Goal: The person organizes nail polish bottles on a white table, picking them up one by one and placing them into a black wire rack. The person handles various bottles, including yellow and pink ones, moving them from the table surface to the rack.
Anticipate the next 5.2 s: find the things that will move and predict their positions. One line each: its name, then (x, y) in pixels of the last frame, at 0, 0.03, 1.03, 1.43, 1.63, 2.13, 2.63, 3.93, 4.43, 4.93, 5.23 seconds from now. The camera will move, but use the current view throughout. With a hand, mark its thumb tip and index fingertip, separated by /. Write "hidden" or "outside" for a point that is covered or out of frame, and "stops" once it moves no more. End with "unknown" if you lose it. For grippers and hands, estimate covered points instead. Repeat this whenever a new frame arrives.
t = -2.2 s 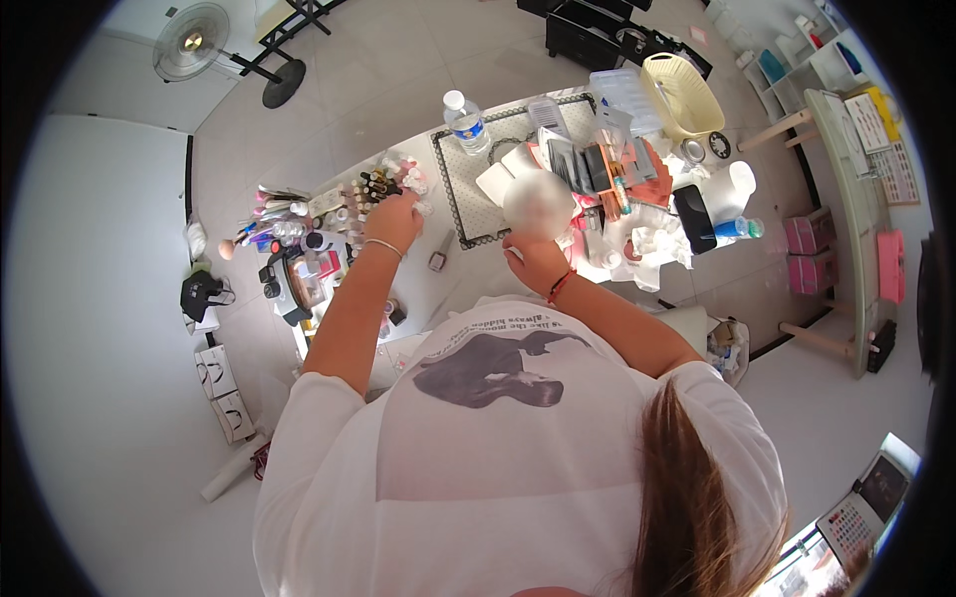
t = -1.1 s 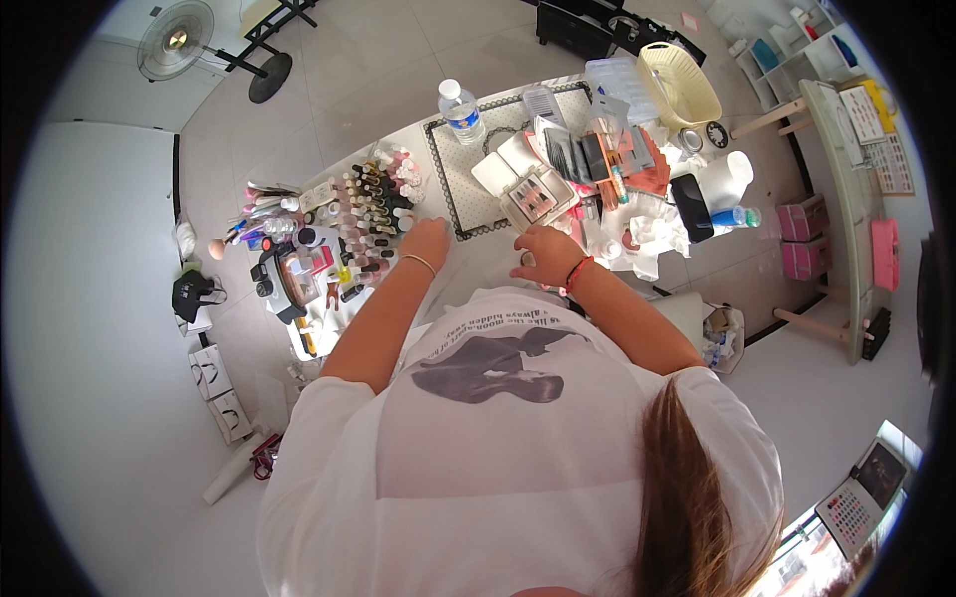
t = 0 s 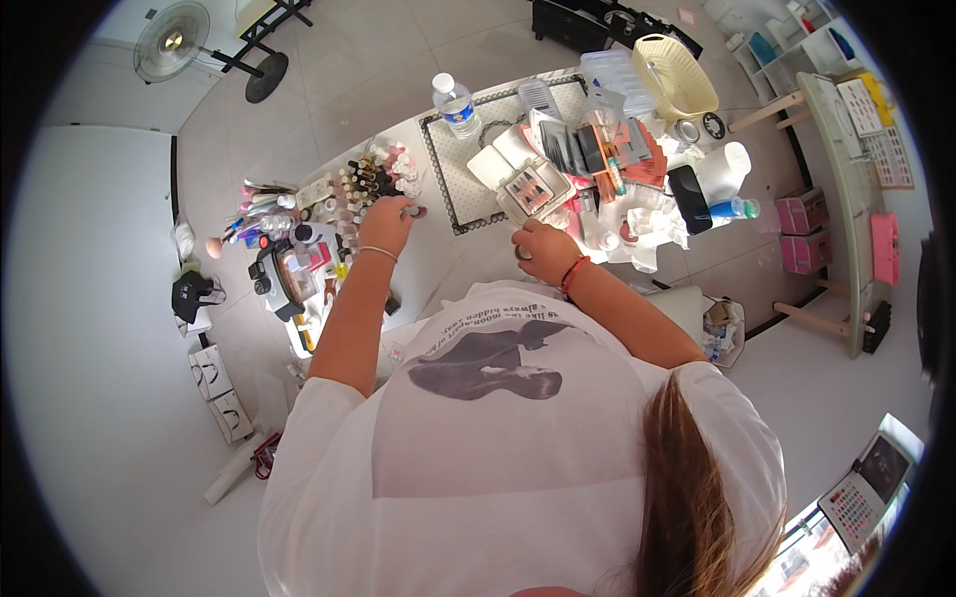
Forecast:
yellow nail polish bottle: hidden hidden hidden (340, 274) (340, 274) (340, 274) (340, 274) (420, 286) (443, 272) (433, 250) (401, 249)
left hand: (405, 214)/(410, 204) (405, 213)/(410, 203) (387, 227)/(390, 211) (360, 301)/(357, 292) (360, 316)/(356, 307) (362, 324)/(358, 314) (341, 287)/(331, 272) (385, 303)/(384, 297) (388, 255)/(391, 247) (384, 273)/(384, 266) (382, 287)/(382, 279)
right hand: (524, 265)/(521, 247) (524, 264)/(521, 247) (523, 267)/(527, 246) (492, 237)/(495, 226) (488, 226)/(487, 221) (495, 216)/(494, 216) (452, 203)/(452, 198) (409, 293)/(407, 281) (437, 267)/(451, 261) (431, 252)/(439, 245) (407, 246)/(411, 242)

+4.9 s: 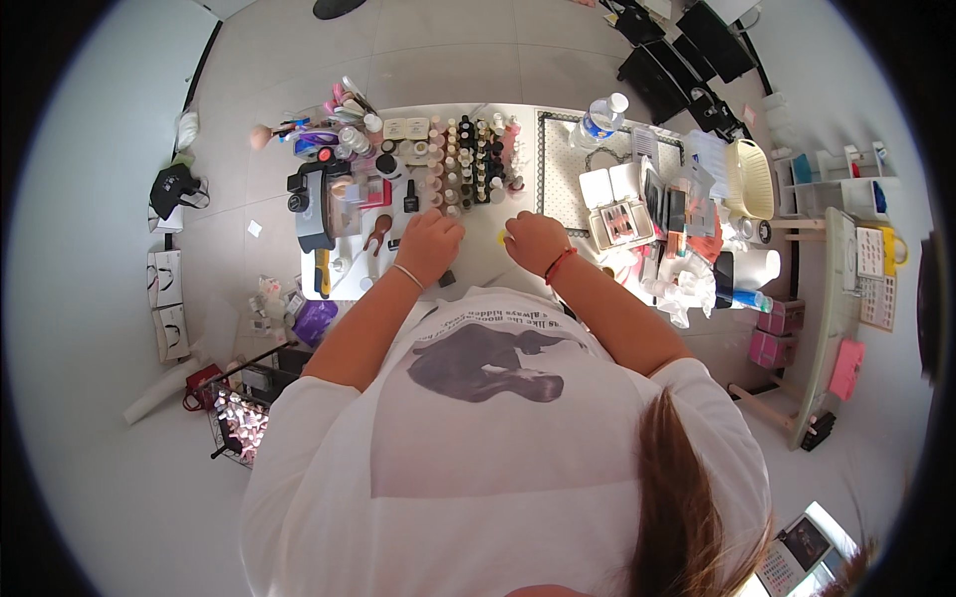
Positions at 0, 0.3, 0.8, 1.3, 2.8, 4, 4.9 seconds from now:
yellow nail polish bottle: (503, 237) (467, 223) stops
black nail polish bottle: (411, 197) (411, 197) (411, 197) (411, 197) (408, 211) (429, 244) (424, 244)
left hand: (454, 242)/(459, 235) (449, 256)/(454, 248) (454, 244)/(459, 235) (456, 232)/(462, 228) (413, 221)/(395, 214) (436, 258)/(422, 243) (432, 258)/(418, 244)
right hand: (508, 239)/(516, 235) (482, 224)/(485, 221) (489, 224)/(493, 218) (522, 241)/(529, 238) (529, 264)/(529, 253) (507, 243)/(498, 217) (502, 210)/(503, 202)

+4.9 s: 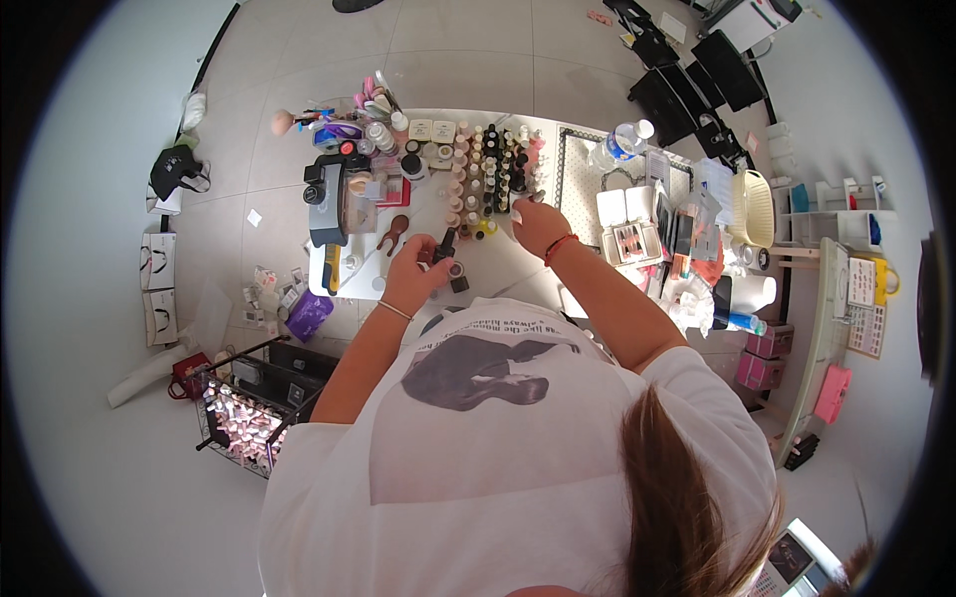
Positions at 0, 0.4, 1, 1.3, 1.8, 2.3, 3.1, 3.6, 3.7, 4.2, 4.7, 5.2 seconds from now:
black nail polish bottle: (444, 248) (463, 239) (532, 192) (536, 192) (511, 249) (450, 261) (444, 260) (478, 256) (486, 251) (511, 227) (522, 163) (521, 159)
pink nail polish bottle with white cap: (517, 213) (518, 213) (520, 213) (520, 213) (520, 213) (520, 213) (521, 226) (527, 235) (528, 237) (533, 246) stops
left hand: (450, 262)/(437, 247) (465, 256)/(453, 238) (464, 240)/(464, 223) (479, 244)/(481, 232) (513, 261)/(508, 243) (457, 271)/(449, 260) (449, 272)/(449, 260) (479, 267)/(480, 249) (486, 265)/(487, 245) (489, 258)/(488, 236) (468, 272)/(469, 261) (466, 275)/(467, 265)
right hand: (518, 221)/(520, 213) (496, 227)/(500, 216) (541, 194)/(542, 187) (548, 196)/(553, 191) (529, 249)/(529, 241) (509, 267)/(496, 255) (530, 256)/(522, 238) (504, 254)/(503, 241) (502, 255)/(502, 243) (521, 227)/(524, 219) (525, 190)/(529, 187) (526, 190)/(531, 189)

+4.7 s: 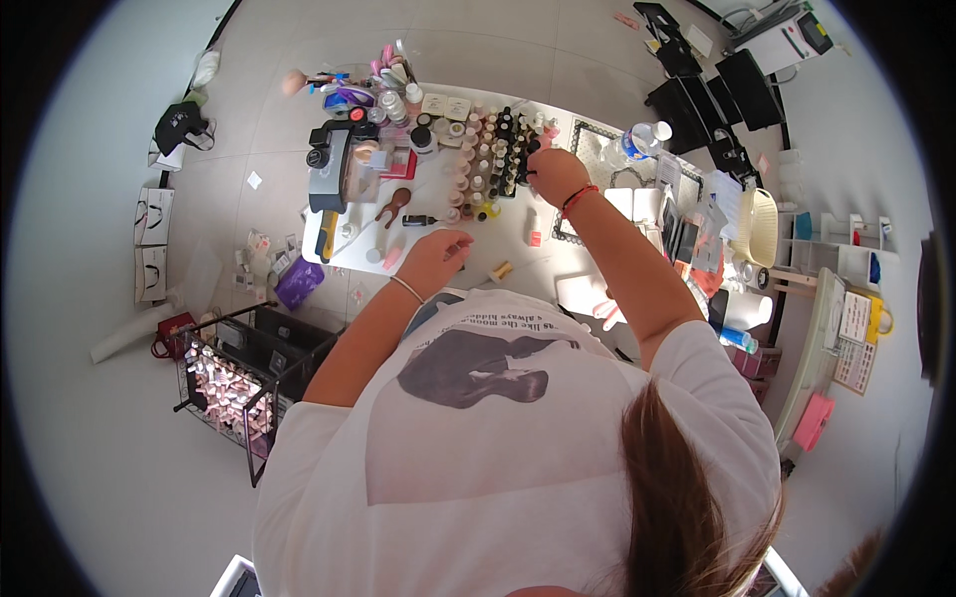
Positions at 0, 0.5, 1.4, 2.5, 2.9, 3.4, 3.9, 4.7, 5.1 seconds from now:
pink nail polish bottle with white cap: (535, 233) (535, 233) (535, 233) (535, 233) (533, 238) (534, 235) (539, 252) (537, 232) (529, 194)
small gold jar with white lid: (500, 272) (500, 272) (504, 271) (514, 258) (504, 250) stops
left hand: (466, 253)/(468, 242) (463, 256)/(465, 245) (491, 286)/(501, 268) (499, 275)/(503, 255) (498, 258)/(496, 247) (500, 258)/(497, 246) (495, 256)/(495, 245) (490, 258)/(494, 244) (463, 252)/(467, 240)
right hand: (533, 177)/(537, 175) (534, 178)/(539, 177) (521, 229)/(521, 206) (520, 262)/(519, 247) (536, 262)/(536, 241) (530, 262)/(528, 236) (537, 260)/(540, 250) (532, 240)/(537, 226) (531, 201)/(535, 197)

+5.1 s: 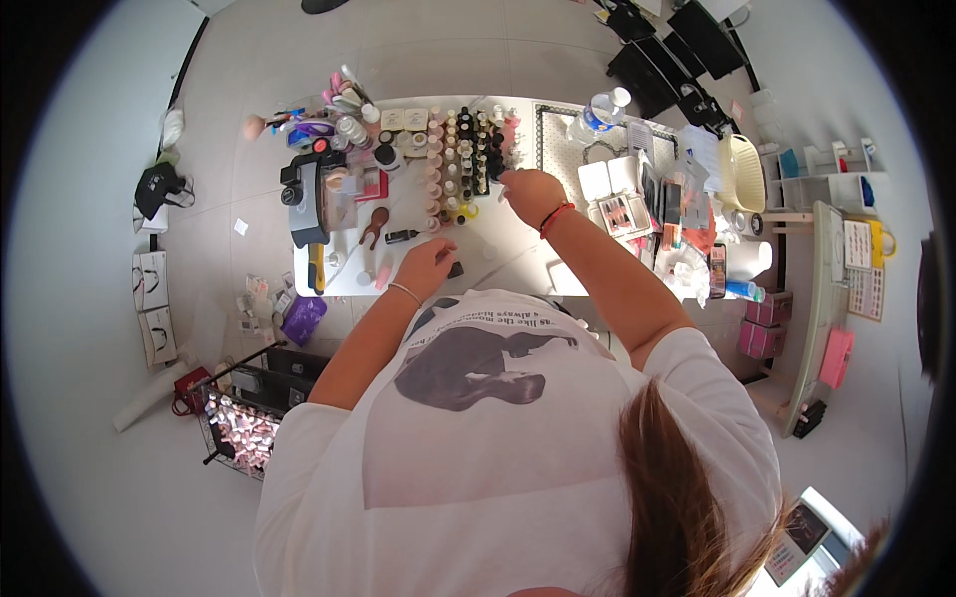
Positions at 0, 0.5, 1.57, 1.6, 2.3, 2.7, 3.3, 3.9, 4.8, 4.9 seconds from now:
small gold jar with white lid: (487, 251) (487, 251) (487, 251) (487, 251) (490, 248) (509, 214) (508, 203) (500, 197) stops
left hand: (451, 258)/(452, 245) (451, 280)/(452, 264) (451, 280)/(452, 272) (451, 280)/(451, 273) (431, 283)/(422, 270) (426, 282)/(419, 266) stops
right hand: (506, 194)/(510, 190) (506, 185)/(507, 187) (508, 185)/(511, 191) (508, 186)/(511, 191) (497, 265)/(494, 246) (506, 226)/(515, 211) (504, 212)/(511, 202) (496, 212)/(501, 195) (503, 210)/(506, 201) (508, 216)/(510, 210)

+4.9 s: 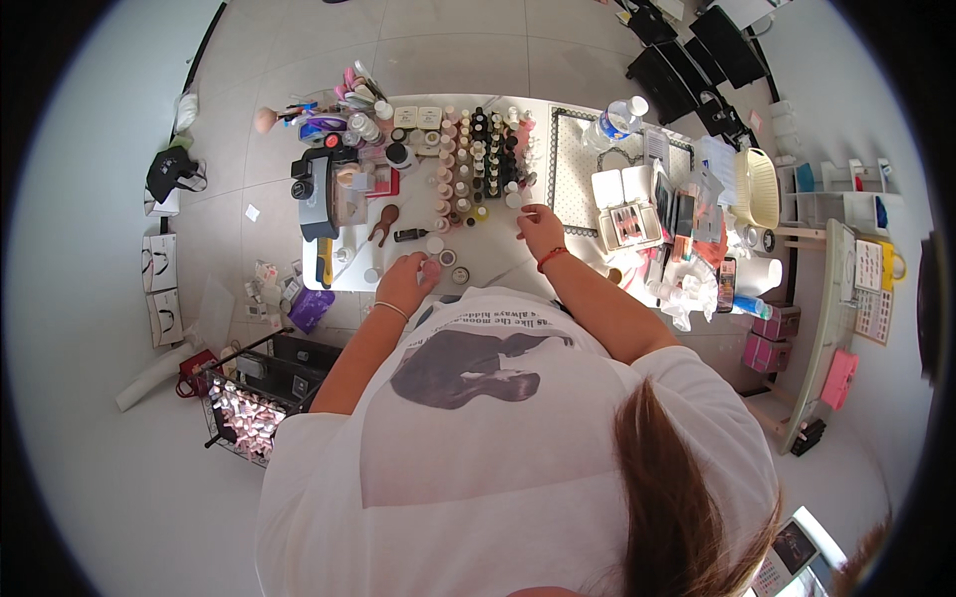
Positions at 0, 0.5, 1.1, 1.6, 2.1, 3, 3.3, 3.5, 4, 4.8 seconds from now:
small black gel jar: (460, 275) (460, 275) (465, 272) (491, 247) (501, 231) (496, 211) stops
right hand: (519, 219)/(521, 212) (478, 286)/(465, 269) (479, 280)/(474, 265) (493, 257)/(494, 240) (509, 245)/(505, 241) (503, 236)/(503, 222) (504, 235)/(507, 220) (502, 233)/(503, 218) (506, 231)/(502, 233) (509, 233)/(500, 220)

